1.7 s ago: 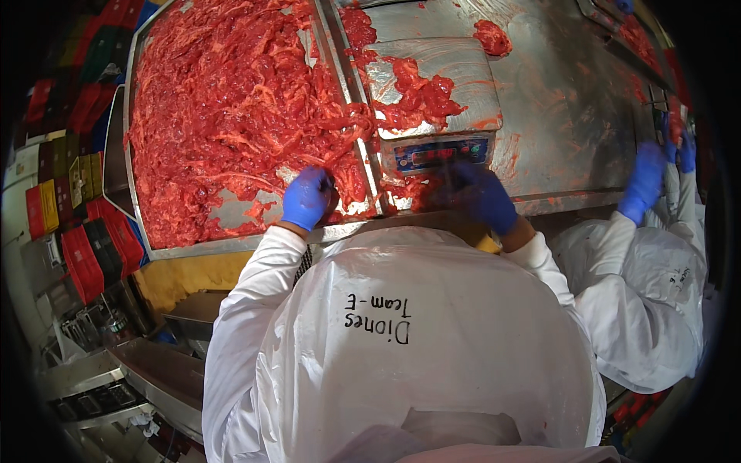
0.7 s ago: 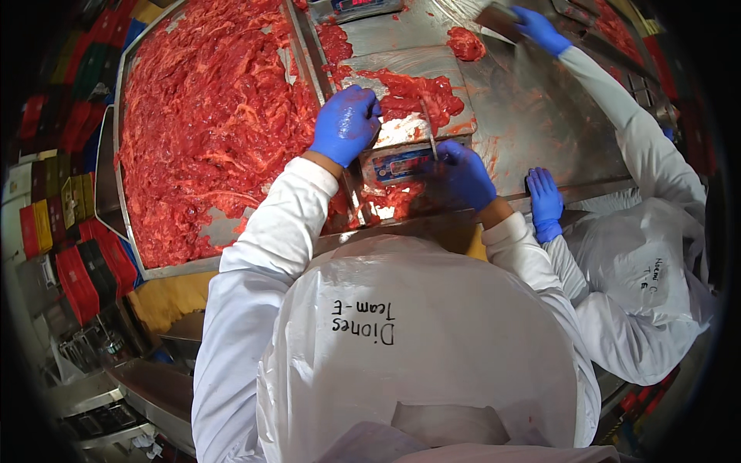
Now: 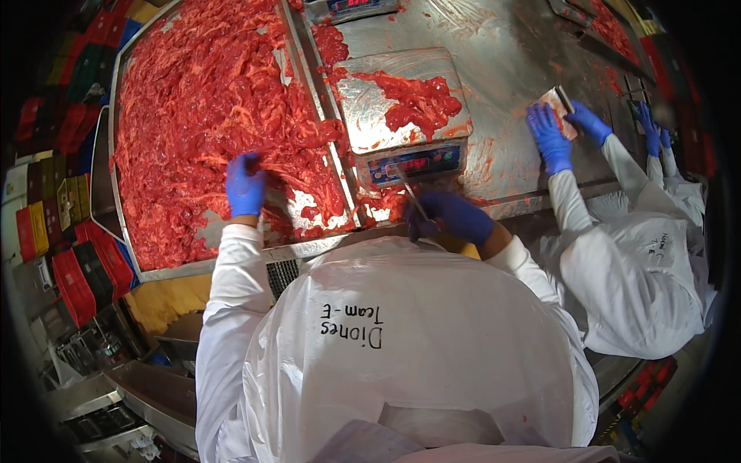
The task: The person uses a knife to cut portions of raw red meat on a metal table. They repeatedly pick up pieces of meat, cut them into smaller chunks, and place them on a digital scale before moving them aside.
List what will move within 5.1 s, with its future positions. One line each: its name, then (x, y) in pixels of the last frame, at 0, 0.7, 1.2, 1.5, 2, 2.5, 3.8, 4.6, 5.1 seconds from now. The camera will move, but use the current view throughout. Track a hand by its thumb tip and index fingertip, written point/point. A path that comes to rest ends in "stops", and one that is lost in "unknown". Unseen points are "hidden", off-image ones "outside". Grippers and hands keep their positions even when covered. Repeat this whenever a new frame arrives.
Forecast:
metal scissors: (412, 197) (361, 187) (499, 134) (452, 191) (463, 135) (432, 160) (371, 202) (349, 190) (476, 149)
portion of raw red meat: hidden hidden (339, 221) (337, 183) (406, 96) (396, 104) (400, 98) stops
left hand: (261, 171)/(255, 163) (328, 111)/(328, 79) (344, 235)/(336, 216) (334, 200)/(344, 188) (395, 125)/(383, 101) (342, 154)/(333, 147) (286, 185)/(282, 170) (322, 129)/(326, 108) (306, 197)/(291, 179)
right hand: (419, 217)/(414, 211) (363, 199)/(358, 157) (465, 148)/(477, 133) (441, 208)/(452, 187) (450, 168)/(447, 160) (433, 183)/(427, 181) (387, 219)/(385, 216) (360, 192)/(352, 156) (462, 150)/(481, 130)

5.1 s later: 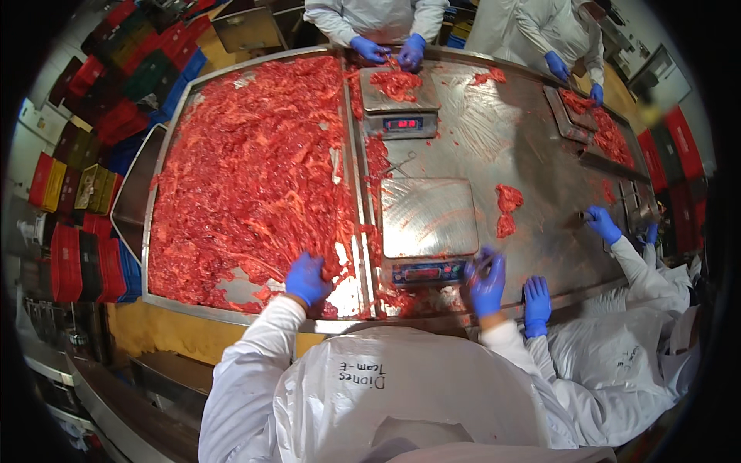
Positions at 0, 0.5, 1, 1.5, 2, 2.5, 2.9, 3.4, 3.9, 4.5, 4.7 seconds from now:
metal scissors: (478, 264) (438, 299) (440, 298) (442, 301) (441, 301) (440, 301) (439, 299) (436, 237) (493, 269) (410, 260) (404, 258)
portion of raw red meat: (324, 266) (358, 247) (418, 222) (418, 222) (418, 222) (418, 222) (418, 222) (432, 219) (424, 223) (431, 230) (435, 231)
left hand: (328, 283)/(319, 265) (353, 258)/(359, 249) (365, 213)/(360, 191) (361, 258)/(358, 253) (393, 225)/(394, 220) (373, 263)/(369, 257) (367, 235)/(365, 217) (413, 239)/(432, 210) (348, 258)/(351, 246) (388, 255)/(388, 249) (360, 263)/(360, 254)
right hand: (467, 264)/(484, 249) (431, 312)/(443, 294) (435, 314)/(442, 294) (432, 311)/(445, 302) (431, 311)/(445, 296) (431, 312)/(445, 298) (431, 313)/(445, 295) (422, 256)/(420, 244) (482, 284)/(477, 280) (417, 274)/(410, 277) (401, 275)/(403, 278)

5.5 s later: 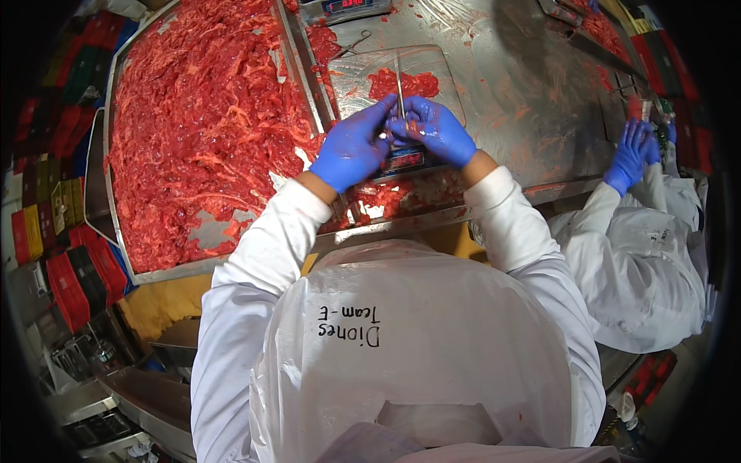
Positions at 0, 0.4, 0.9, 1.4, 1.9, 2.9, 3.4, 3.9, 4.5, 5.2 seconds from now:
metal scissors: (401, 95) (363, 92) (435, 192) (438, 182) (435, 180) (444, 187) (412, 152) (382, 143) (379, 168) (424, 94)
portion of raw red meat: (402, 87) (416, 76) (490, 93) (490, 93) (490, 93) hidden hidden hidden hidden hidden
left hand: (383, 140)/(382, 96) (313, 163)/(309, 144) (167, 162)/(152, 156) (303, 204)/(299, 193) (304, 207)/(307, 192) (282, 129)/(276, 114) (357, 131)/(353, 123) (373, 162)/(371, 161) (314, 198)/(310, 191) (371, 111)/(376, 81)
right hand: (392, 131)/(389, 116) (356, 112)/(365, 73) (427, 209)/(441, 202) (426, 201)/(441, 193) (424, 199)/(439, 192) (432, 196)/(439, 186) (414, 172)/(416, 179) (379, 157)/(385, 163) (382, 186)/(382, 181) (410, 104)/(405, 95)

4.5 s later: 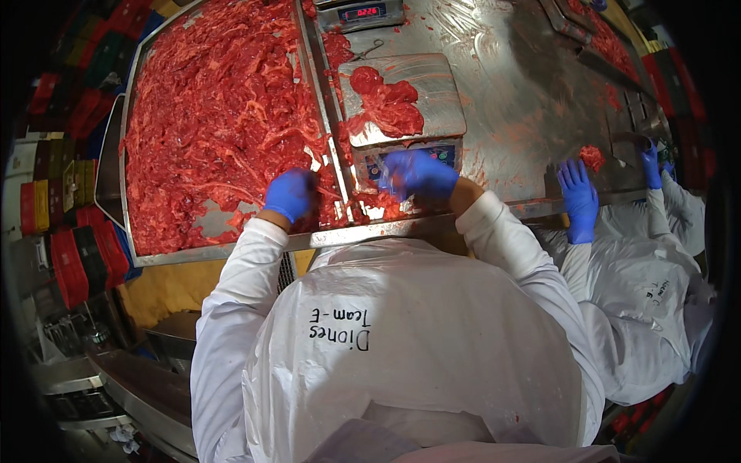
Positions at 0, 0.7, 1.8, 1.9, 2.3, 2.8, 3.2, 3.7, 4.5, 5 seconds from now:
metal scissors: (382, 169) (429, 99) (379, 137) (379, 133) (452, 169) (380, 146) (434, 76) (458, 186) (443, 189) (444, 189)
portion of raw red meat: (386, 105) (396, 95) (407, 97) (409, 98) (409, 98) (409, 98) (475, 83) (483, 102) stops
portion of raw red meat: hidden hidden hidden hidden hidden hidden (337, 208) (355, 133) (390, 95) (390, 95)
left hand: (319, 196)/(316, 188) (379, 114)/(385, 86) (357, 139)/(352, 134) (352, 149)/(350, 143) (280, 167)/(277, 164) (336, 97)/(344, 77) (337, 226)/(333, 204) (353, 153)/(372, 131) (331, 240)/(325, 228) (328, 120)/(320, 100)
right hand: (384, 186)/(385, 182) (414, 107)/(411, 99) (378, 153)/(379, 162) (373, 150)/(375, 158) (457, 159)/(448, 155) (368, 168)/(371, 134) (420, 94)/(442, 65) (445, 192)/(455, 183) (431, 204)/(443, 187) (433, 202)/(446, 190)

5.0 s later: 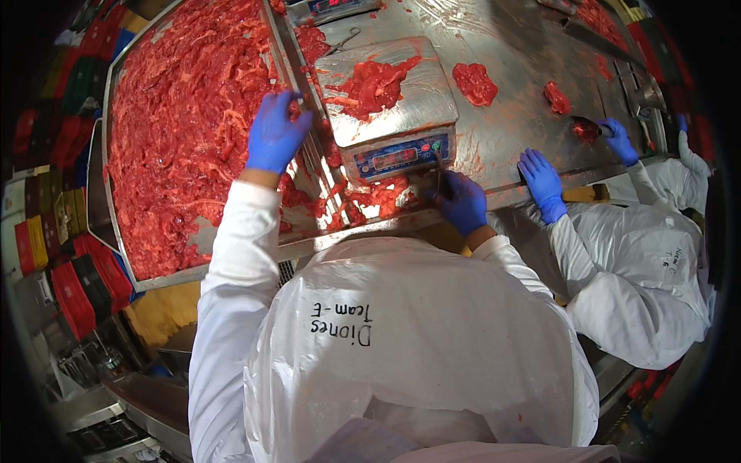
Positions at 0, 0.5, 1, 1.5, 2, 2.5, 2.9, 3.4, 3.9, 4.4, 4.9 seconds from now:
metal scissors: (440, 178) (440, 179) (439, 177) (447, 182) (409, 123) (396, 145) (374, 168) (463, 115) (350, 170) outside (441, 189)
portion of raw red meat: (374, 87) (374, 87) (374, 87) (374, 87) (374, 94) (378, 92) (439, 35) stops
left hand: (311, 119)/(300, 99) (331, 194)/(332, 189) (330, 220)/(329, 215) (299, 150)/(296, 142) (346, 135)/(343, 128) (356, 145)/(352, 135) (311, 144)/(307, 137) (305, 114)/(281, 84) (334, 136)/(335, 107) (298, 177)/(292, 154) (237, 130)/(217, 121)
right hand: (430, 193)/(442, 178) (431, 194)/(443, 180) (429, 194)/(442, 177) (445, 181)/(449, 170) (417, 148)/(417, 152) (405, 147)/(400, 169) (376, 190)/(374, 189) (454, 139)/(443, 128) (349, 197)/(342, 151) (421, 5)/outside (433, 210)/(445, 201)

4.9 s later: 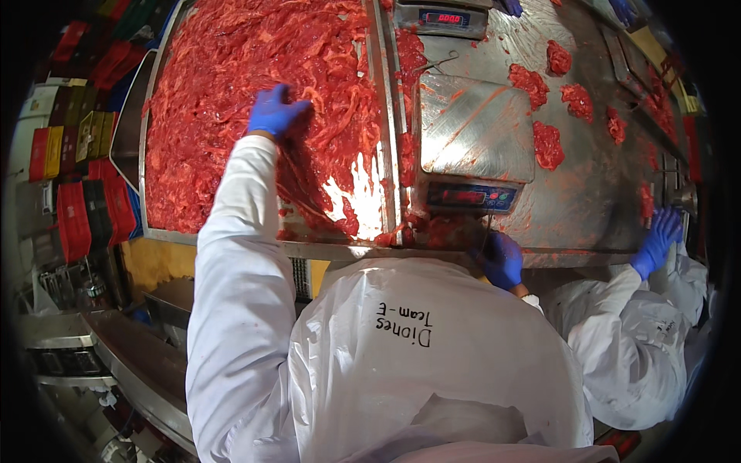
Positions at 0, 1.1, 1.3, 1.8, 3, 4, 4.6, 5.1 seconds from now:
metal scissors: (487, 234) (482, 233) (482, 230) (482, 226) (486, 216) (470, 218) (451, 215) (492, 222)
portion of raw red meat: hidden (411, 187) (492, 147) (485, 139) stops
left hand: (310, 108)/(291, 91) (410, 194)/(417, 188) (474, 149)/(488, 129) (402, 190)/(407, 171) (411, 142)/(414, 130) (346, 193)/(346, 182) (345, 142)/(346, 135) (352, 151)/(353, 129)
right hand: (474, 250)/(487, 245) (471, 249)/(484, 241) (471, 245)/(484, 238) (467, 245)/(484, 235) (482, 221)/(482, 216) (467, 241)/(468, 231) (462, 241)/(464, 225) (486, 244)/(491, 220)

